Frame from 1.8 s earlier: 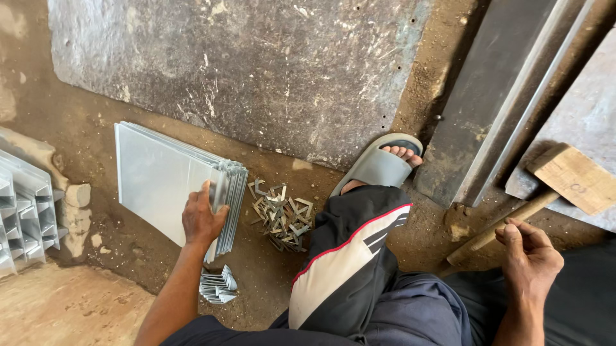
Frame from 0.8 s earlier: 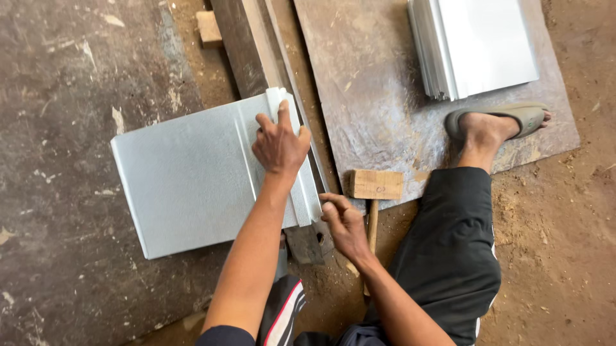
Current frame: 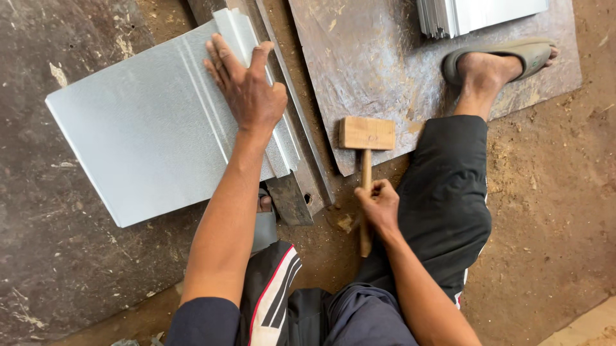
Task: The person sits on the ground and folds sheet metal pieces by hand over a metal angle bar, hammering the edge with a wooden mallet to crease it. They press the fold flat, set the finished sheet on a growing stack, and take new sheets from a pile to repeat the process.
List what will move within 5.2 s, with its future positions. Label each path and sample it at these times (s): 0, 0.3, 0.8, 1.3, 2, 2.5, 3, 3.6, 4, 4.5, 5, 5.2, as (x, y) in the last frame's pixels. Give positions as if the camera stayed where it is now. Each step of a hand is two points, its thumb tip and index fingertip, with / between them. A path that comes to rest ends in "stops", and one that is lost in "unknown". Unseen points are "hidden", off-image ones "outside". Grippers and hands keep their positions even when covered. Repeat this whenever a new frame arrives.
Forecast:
wooden mallet: (367, 154) (365, 153) (348, 157) (489, 210) (361, 179) (326, 162) (305, 112) (305, 92) (363, 7) (295, 57) outside (308, 38)
galvanized metal sheet with folded edge: (173, 120) (165, 122) (171, 121) (169, 124) (169, 126) (162, 136) (159, 137) (163, 135) stops
left hand: (259, 79)/(268, 42) (255, 82)/(267, 68) (260, 82)/(269, 81) (261, 80)/(266, 80) (265, 78)/(265, 77) (271, 93)/(270, 66) (268, 94)/(272, 86) (269, 93)/(272, 90) (269, 93)/(272, 92) (270, 90)/(271, 90) (269, 97)/(271, 93) (269, 92)/(264, 66)
right hand: (354, 183)/(364, 189) (363, 195)/(360, 208) (361, 216)/(359, 231) (384, 227)/(373, 236) (357, 220)/(356, 234) (338, 205)/(349, 224) (318, 160)/(328, 180) (318, 139)/(320, 156) (345, 115)/(329, 128) (324, 118)/(328, 146) (343, 91)/(332, 113) (321, 102)/(325, 129)

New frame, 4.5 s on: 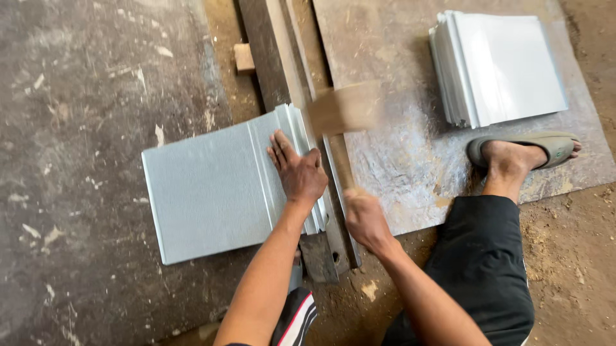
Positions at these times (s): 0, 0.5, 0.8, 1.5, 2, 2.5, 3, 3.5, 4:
wooden mallet: (338, 136) (402, 92) (349, 123) (426, 171) (415, 208) (433, 213) (385, 164) (349, 144) (365, 124)
left hand: (314, 160)/(314, 160) (312, 165)/(314, 162) (313, 161)/(311, 141) (287, 154)/(284, 132) stops
right hand: (358, 187)/(360, 211) (375, 166)/(365, 184) (356, 173)/(358, 196) (386, 229)/(375, 241) (391, 264)/(381, 279) (402, 270)/(387, 281) (378, 222)/(370, 240) (366, 190)/(359, 210) (360, 174)/(357, 193)

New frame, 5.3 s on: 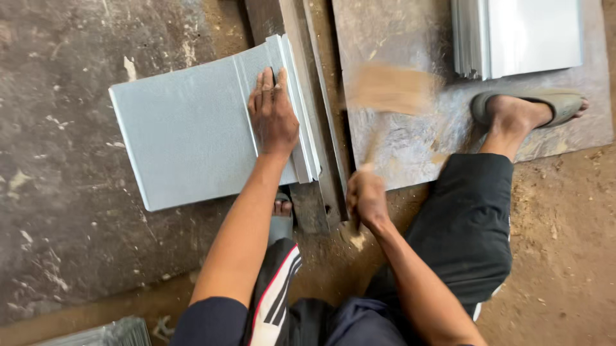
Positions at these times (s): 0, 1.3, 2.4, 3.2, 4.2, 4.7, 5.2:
wooden mallet: (383, 115) (351, 181) (393, 173) stops
galvanized metal sheet with folded edge: (214, 127) (223, 125) (374, 91) (560, 4) (568, 10) hidden hidden
left hand: (278, 96)/(277, 66) (282, 94)/(275, 67) (339, 202)/(363, 187) (341, 171)/(353, 157) (349, 169)/(361, 158) (103, 289)/(81, 278) outside
right hand: (364, 166)/(359, 190) (370, 223)/(365, 244) (378, 189)/(376, 180) (457, 76)/(484, 77) (459, 56)/(477, 63) (387, 222)/(385, 215) (379, 220)/(377, 216)

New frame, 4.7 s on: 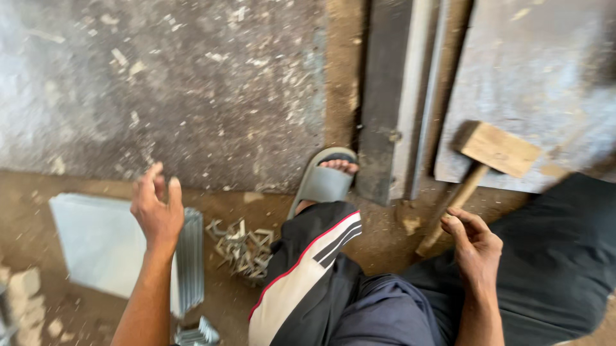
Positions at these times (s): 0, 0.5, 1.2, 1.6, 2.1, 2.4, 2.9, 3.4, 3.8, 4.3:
galvanized metal sheet with folded edge: (116, 250) (116, 246) (115, 251) (115, 253) (98, 198) (195, 107) (235, 21) (374, 69) (318, 61) (328, 55)
left hand: (180, 181)/(166, 166) (188, 269)/(163, 249) (183, 257)/(171, 241) (176, 259)/(170, 243) (160, 206)/(150, 192) (255, 163)/(276, 141) (417, 197)/(394, 196) (301, 141)/(292, 140) (276, 130)/(278, 133) (423, 78)/(418, 30)
right hand: (454, 218)/(454, 210) (446, 213)/(444, 208) (447, 214)/(444, 214) (449, 215)/(445, 214) (442, 207)/(442, 202) (373, 187)/(381, 159) (391, 139)/(386, 131) (440, 153)/(450, 142) (394, 126)/(413, 107) (441, 168)/(457, 169)

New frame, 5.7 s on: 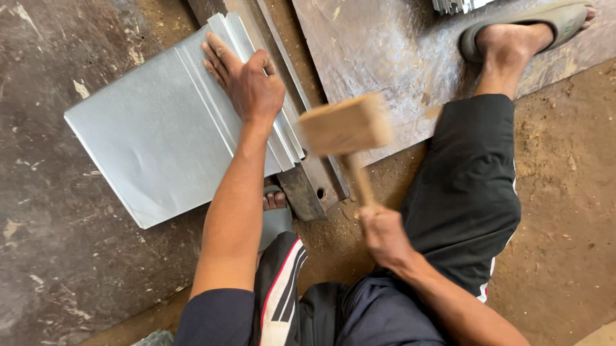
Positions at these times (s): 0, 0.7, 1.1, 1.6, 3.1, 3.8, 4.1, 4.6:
wooden mallet: (350, 156) (365, 154) (338, 140) (340, 10) (353, 31) (356, 93) (400, 115) (387, 81)
left hand: (261, 70)/(268, 68) (263, 71)/(269, 73) (277, 91)/(277, 73) (275, 87)/(279, 83) (275, 80)/(258, 54) (245, 84)/(233, 54) stops
right hand: (369, 213)/(367, 223) (365, 210)/(366, 228) (353, 185)/(360, 206) (352, 110)/(343, 133) (352, 110)/(346, 135) (365, 166)/(359, 187) (377, 185)/(367, 201) (374, 154)/(364, 175)

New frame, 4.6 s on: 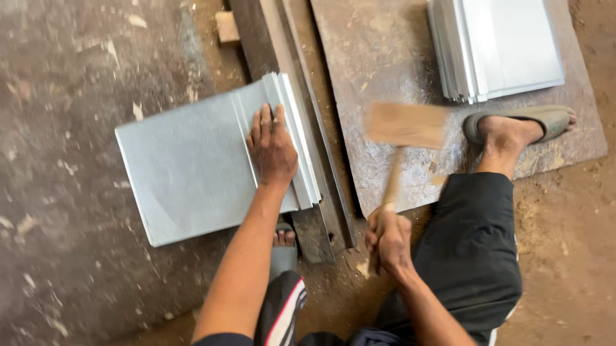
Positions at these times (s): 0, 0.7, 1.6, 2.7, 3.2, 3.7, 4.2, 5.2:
wooden mallet: (400, 149) (326, 113) (353, 87) (410, 153) (399, 178) (387, 186) (383, 131) (389, 174)
left hand: (280, 131)/(277, 108) (280, 131)/(277, 107) (280, 128)/(278, 106) (277, 133)/(276, 106) (276, 130)/(275, 107) (277, 130)/(276, 106) (278, 128)/(276, 105) (293, 134)/(290, 98)
right hand: (383, 210)/(373, 229) (358, 157)/(355, 179) (355, 135)/(350, 156) (381, 206)/(372, 222) (381, 235)/(370, 252) (377, 240)/(370, 260) (365, 182)/(357, 201) (385, 212)/(383, 235)

